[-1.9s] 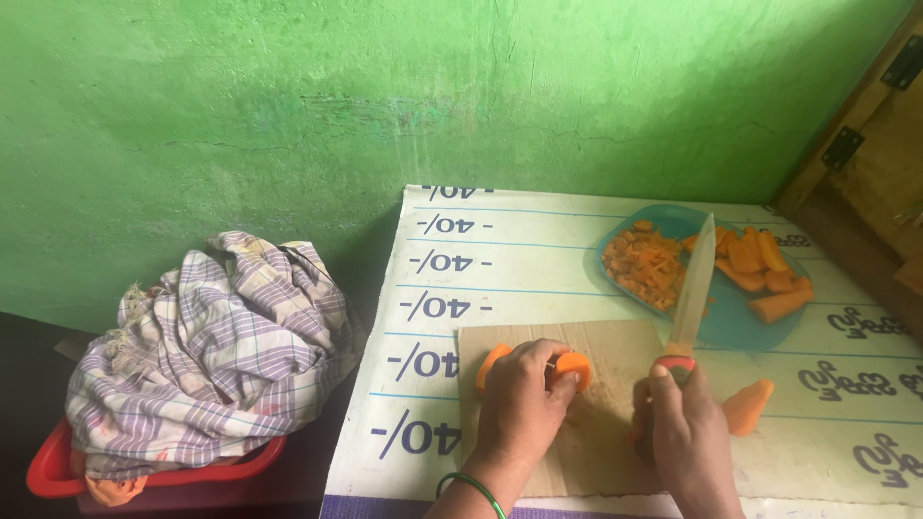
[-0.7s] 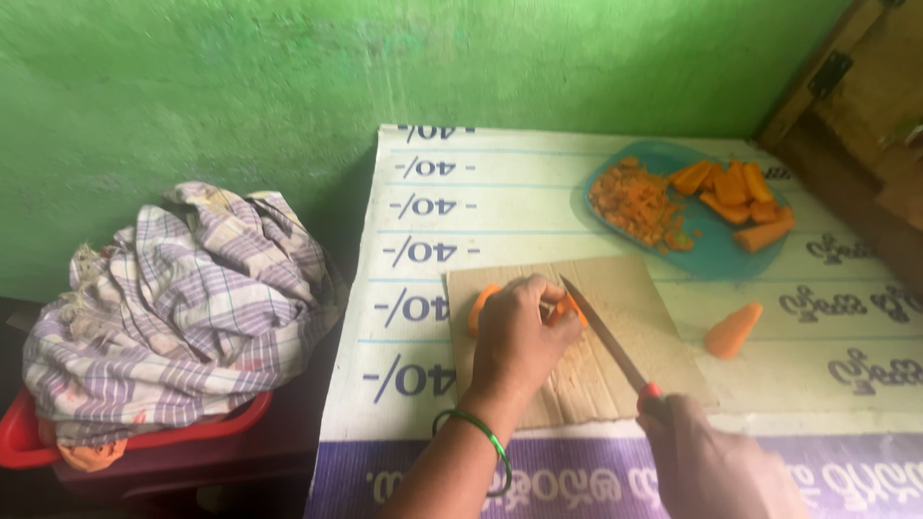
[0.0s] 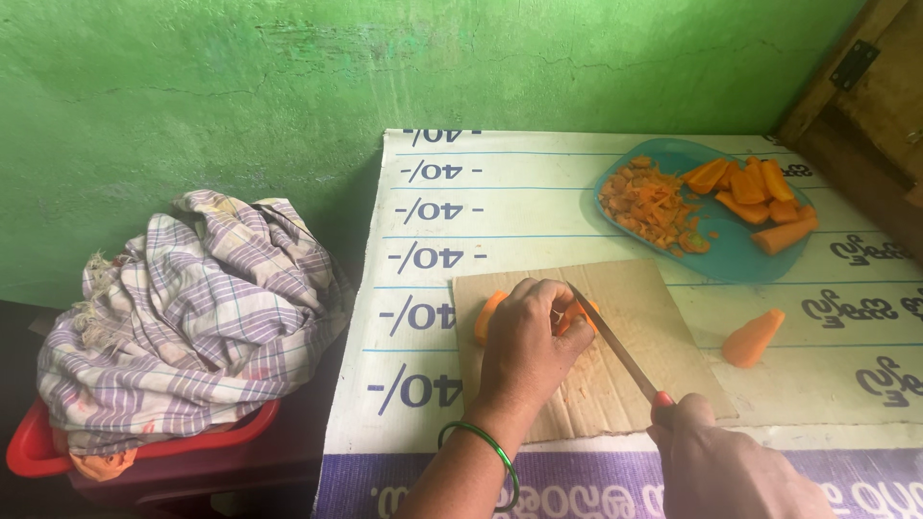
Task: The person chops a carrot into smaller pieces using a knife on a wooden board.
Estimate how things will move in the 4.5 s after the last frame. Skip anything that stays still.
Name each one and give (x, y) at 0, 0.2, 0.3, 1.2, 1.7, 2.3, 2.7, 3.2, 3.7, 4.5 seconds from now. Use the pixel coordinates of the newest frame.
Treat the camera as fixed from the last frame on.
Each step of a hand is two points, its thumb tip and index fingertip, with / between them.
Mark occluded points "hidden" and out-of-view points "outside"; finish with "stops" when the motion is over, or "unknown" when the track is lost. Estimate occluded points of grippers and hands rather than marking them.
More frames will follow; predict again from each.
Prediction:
knife with red and green handle: (635, 371) (633, 370) (632, 370) (614, 341) (622, 353) (613, 346) (599, 340) (609, 342) (603, 338) (601, 333)
right hand: (660, 417)/(696, 444) (660, 417)/(698, 443) (661, 418)/(698, 443) (643, 387)/(672, 415) (643, 404)/(682, 417) (633, 395)/(659, 404) (627, 396)/(648, 412) (631, 400)/(659, 413) (624, 392)/(653, 405) (611, 390)/(633, 391)

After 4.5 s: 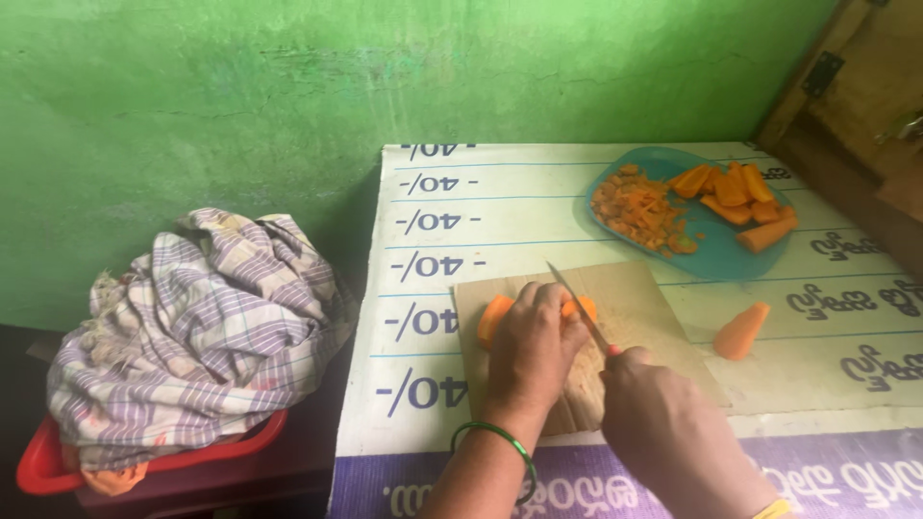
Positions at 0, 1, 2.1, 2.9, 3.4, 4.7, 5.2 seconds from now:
knife with red and green handle: (594, 330) (589, 347) (599, 353) (590, 345) (592, 344) (597, 354) (600, 360)
carrot chunk: (578, 310) (571, 317) (576, 313) (574, 315) (581, 313) (583, 320) (587, 327)
left hand: (580, 320)/(566, 303) (574, 329)/(557, 315) (575, 319)/(560, 307) (575, 312)/(564, 300) (584, 317)/(576, 303) (572, 338)/(579, 312) (577, 342)/(581, 318)
right hand: (606, 383)/(627, 383) (608, 391)/(628, 402) (621, 408)/(626, 406) (607, 384)/(626, 392) (607, 383)/(626, 386) (615, 389)/(633, 400) (621, 400)/(643, 412)

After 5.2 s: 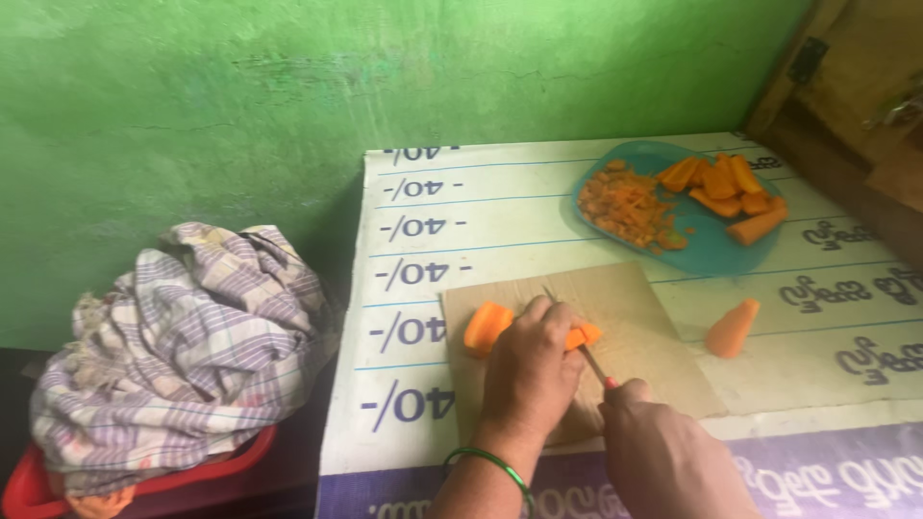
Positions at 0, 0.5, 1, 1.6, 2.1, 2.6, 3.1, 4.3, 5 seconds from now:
knife with red and green handle: (596, 368) (602, 371) (586, 376) (596, 369) (595, 371) (587, 369) stops
left hand: (571, 351)/(574, 326) (576, 344)/(568, 327) (556, 355)/(555, 334) (568, 349)/(567, 325) (564, 348)/(568, 328) (570, 359)/(558, 329) (556, 343)/(553, 325) (552, 356)/(549, 329) (574, 330)/(565, 311)
right hand: (619, 409)/(642, 421) (621, 417)/(644, 425) (615, 418)/(630, 426) (617, 411)/(637, 421) (618, 415)/(634, 420) (614, 419)/(622, 411) (600, 410)/(610, 409) (601, 408)/(615, 415) (606, 412)/(623, 419)

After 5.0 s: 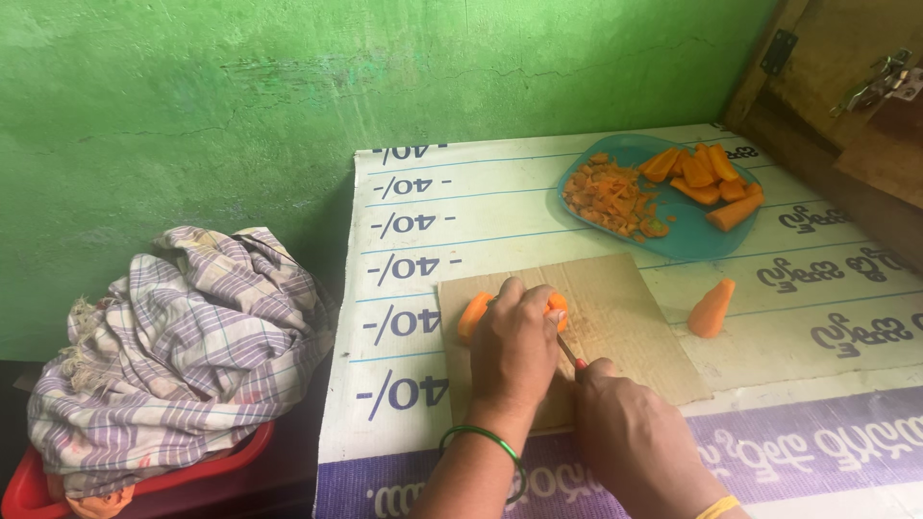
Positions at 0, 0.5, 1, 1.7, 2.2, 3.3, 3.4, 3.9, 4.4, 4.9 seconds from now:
knife with red and green handle: (568, 352) (578, 364) (578, 366) (580, 369) (575, 367) (576, 362) (574, 362) (578, 371) (580, 368) (645, 433)
left hand: (557, 313)/(548, 295) (552, 320)/(555, 308) (554, 332)/(553, 317) (554, 326)/(556, 306) (562, 325)/(559, 302) (560, 320)/(552, 311) (559, 320)/(554, 308) (554, 319)/(555, 298) (558, 322)/(556, 297) (554, 318)/(542, 303)
right hand: (591, 391)/(608, 398) (596, 396)/(607, 392) (603, 410)/(616, 409) (611, 419)/(627, 424) (601, 409)/(613, 411) (605, 409)/(613, 410) (600, 408)/(610, 402) (606, 411)/(627, 428) (610, 411)/(623, 419) (663, 440)/(658, 420)

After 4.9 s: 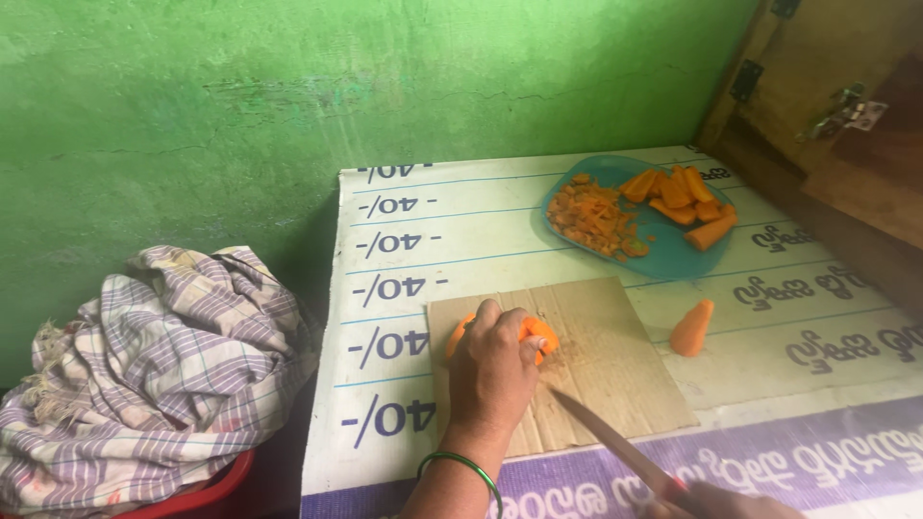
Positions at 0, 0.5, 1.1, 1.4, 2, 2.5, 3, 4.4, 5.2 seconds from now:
knife with red and green handle: (632, 457) (635, 339) (566, 294) (550, 294) (746, 138) (784, 138) (549, 289) (743, 147) (826, 245)
carrot chunk: (538, 337) (546, 355) (539, 358) (535, 353) (541, 346) (544, 352) (534, 356) (706, 214) (661, 212)
carrot slice: hidden hidden (561, 348) (562, 345) (701, 217) (676, 227) stops
left hand: (539, 343)/(527, 328) (549, 351)/(535, 330) (521, 348)/(524, 323) (531, 344)/(522, 329) (548, 353)/(526, 350) (534, 335)/(523, 336) (455, 301)/(457, 309) (457, 302)/(455, 307) (469, 313)/(446, 302)
right hand: (649, 463)/(644, 443) (630, 426)/(654, 406) (570, 373)/(595, 352) (566, 358)/(586, 333) (721, 218)/(740, 210) (728, 212)/(738, 200) (566, 365)/(576, 333) (728, 216)/(749, 193) (796, 298)/(797, 292)

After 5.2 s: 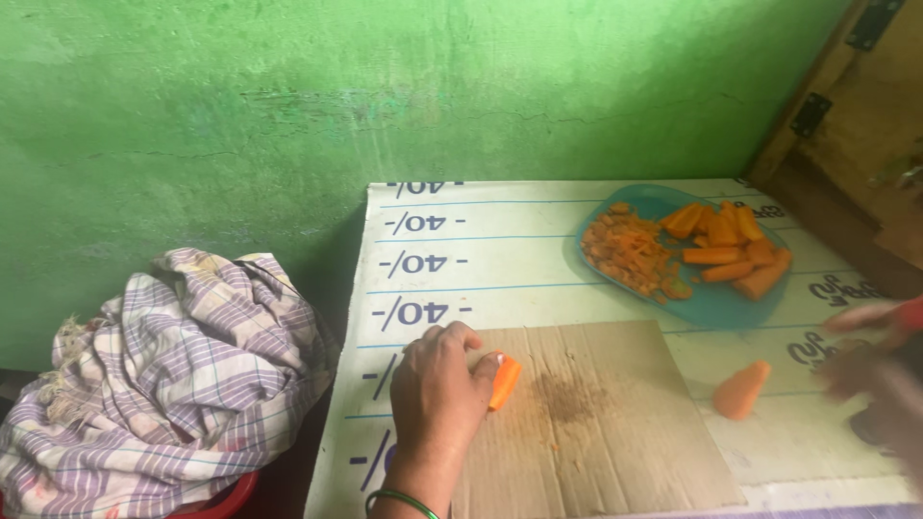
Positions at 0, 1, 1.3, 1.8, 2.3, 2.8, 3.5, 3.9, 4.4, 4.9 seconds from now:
knife with red and green handle: (911, 313) (642, 395) (639, 397) (618, 403) (619, 410) (621, 415) (612, 408) (616, 408) (606, 406) (610, 402)
thick carrot chunk: (500, 381) (540, 376) (564, 381) (575, 384) (575, 388) (577, 386) stops
left hand: (497, 357)/(473, 341) (545, 377)/(532, 367) (563, 387)/(554, 366) (575, 384)/(564, 370) (584, 387)/(569, 368) (582, 393)/(570, 373) (585, 400)/(570, 376) (581, 400)/(572, 379) stops
right hand: (871, 370)/(871, 362) (643, 463)/(648, 458) (654, 464)/(654, 448) (642, 470)/(656, 435) (645, 480)/(657, 446) (645, 480)/(666, 446) (633, 477)/(654, 440) (650, 463)/(657, 452) (627, 468)/(645, 456) (646, 455)/(659, 467)

